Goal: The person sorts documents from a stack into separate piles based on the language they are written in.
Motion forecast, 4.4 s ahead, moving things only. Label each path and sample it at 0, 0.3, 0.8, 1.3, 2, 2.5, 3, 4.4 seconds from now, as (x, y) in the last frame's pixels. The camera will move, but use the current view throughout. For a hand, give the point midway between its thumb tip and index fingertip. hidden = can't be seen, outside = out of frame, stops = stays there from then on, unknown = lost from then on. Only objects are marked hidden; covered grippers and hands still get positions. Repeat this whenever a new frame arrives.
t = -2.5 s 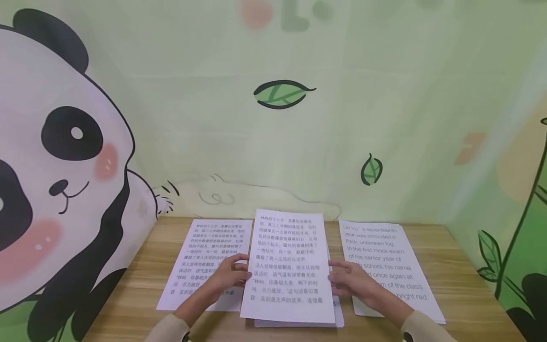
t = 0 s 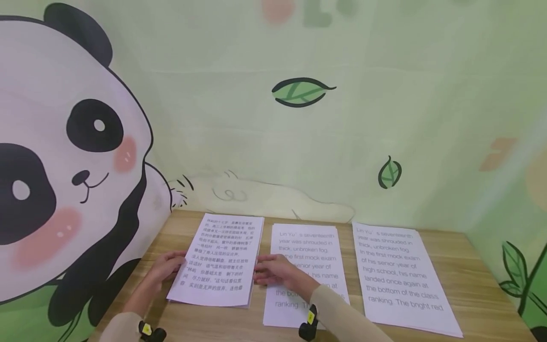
left hand: (189, 249) (186, 244) (224, 244) (255, 257) (270, 276) (269, 276) (269, 274) (267, 265)
right hand: (255, 255) (265, 255) (304, 258) (337, 261) (338, 270) (338, 270) (337, 270) (330, 268)

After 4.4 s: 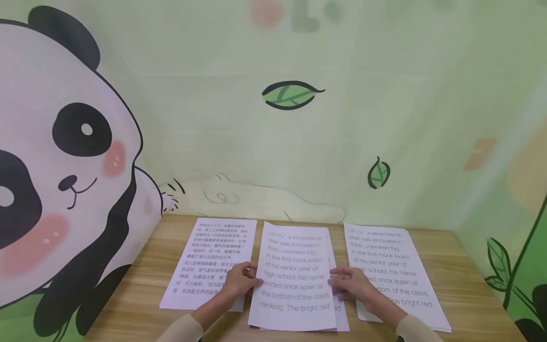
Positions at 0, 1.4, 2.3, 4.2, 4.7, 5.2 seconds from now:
white sheet with English text: (294, 274) (301, 259) (337, 260) (399, 275) (394, 275) (394, 275)
left hand: (259, 267) (260, 256) (292, 257) (344, 260) (307, 255) (267, 253)
right hand: (322, 268) (332, 255) (364, 259) unknown

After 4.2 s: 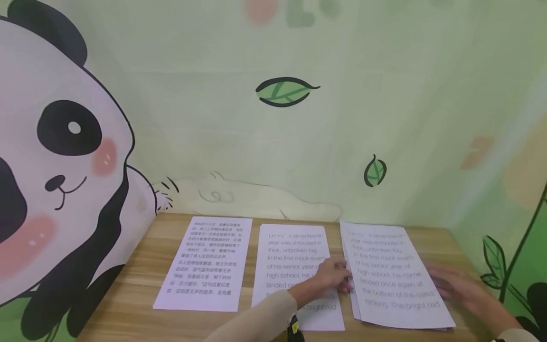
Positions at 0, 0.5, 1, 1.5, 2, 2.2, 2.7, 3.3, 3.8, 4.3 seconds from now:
white sheet with English text: (295, 275) (295, 275) (295, 275) (295, 275) (295, 275) (295, 275) (291, 275) (291, 271) (297, 259) (304, 248)
left hand: (339, 259) (303, 253) (262, 252) (249, 262) (255, 274) (257, 270) (256, 266) (252, 262) (257, 255) (262, 243)

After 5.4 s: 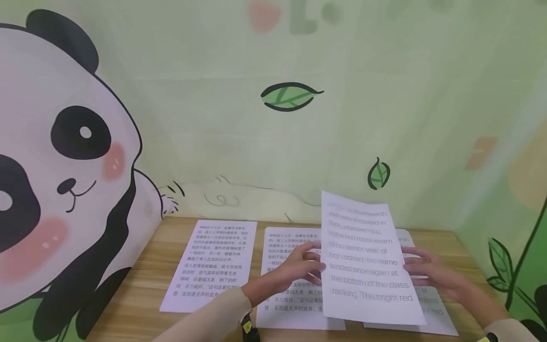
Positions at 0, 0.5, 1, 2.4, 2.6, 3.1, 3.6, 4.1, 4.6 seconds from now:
white sheet with English text: (364, 258) (404, 255) (403, 267) (394, 277) stops
left hand: (320, 249) (355, 249) (353, 254) (317, 248) (299, 243) (260, 245) (253, 265) (260, 266) (261, 266)

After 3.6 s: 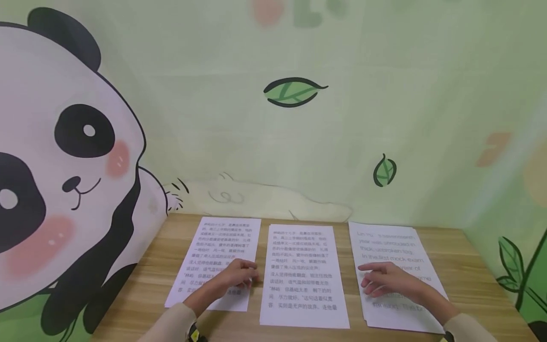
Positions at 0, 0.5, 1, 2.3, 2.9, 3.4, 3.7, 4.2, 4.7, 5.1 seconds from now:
white sheet with Chinese text: (303, 274) (303, 274) (304, 273) (310, 262) (304, 259) (285, 252) (265, 249) (234, 252) (220, 263) (220, 263)
left hand: (257, 262) (264, 263) (265, 263) (269, 249) (263, 245) (246, 241) (230, 238) (201, 241) (189, 248) (187, 245)
right hand: (353, 265) (338, 272) (333, 270) (342, 258) (336, 250) (318, 244) (298, 241) (268, 245) (253, 254) (259, 254)

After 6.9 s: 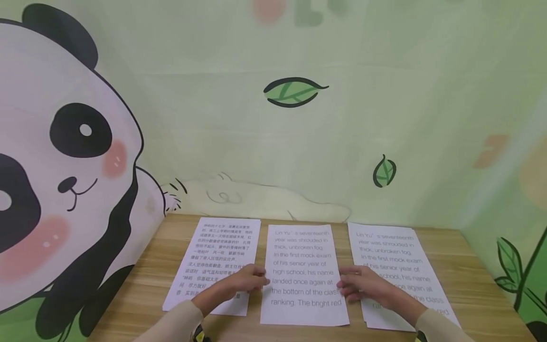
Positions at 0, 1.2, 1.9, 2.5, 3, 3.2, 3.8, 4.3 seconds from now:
white sheet with English text: (302, 273) (307, 261) (308, 249) (310, 251) (326, 253) (336, 254) (381, 258) (406, 262)
left hand: (267, 273) (267, 257) (265, 244) (268, 244) (281, 247) (291, 248) (330, 251) (354, 256)
right hand: (332, 267) (337, 258) (337, 248) (339, 248) (354, 251) (364, 253) (408, 258) (428, 258)

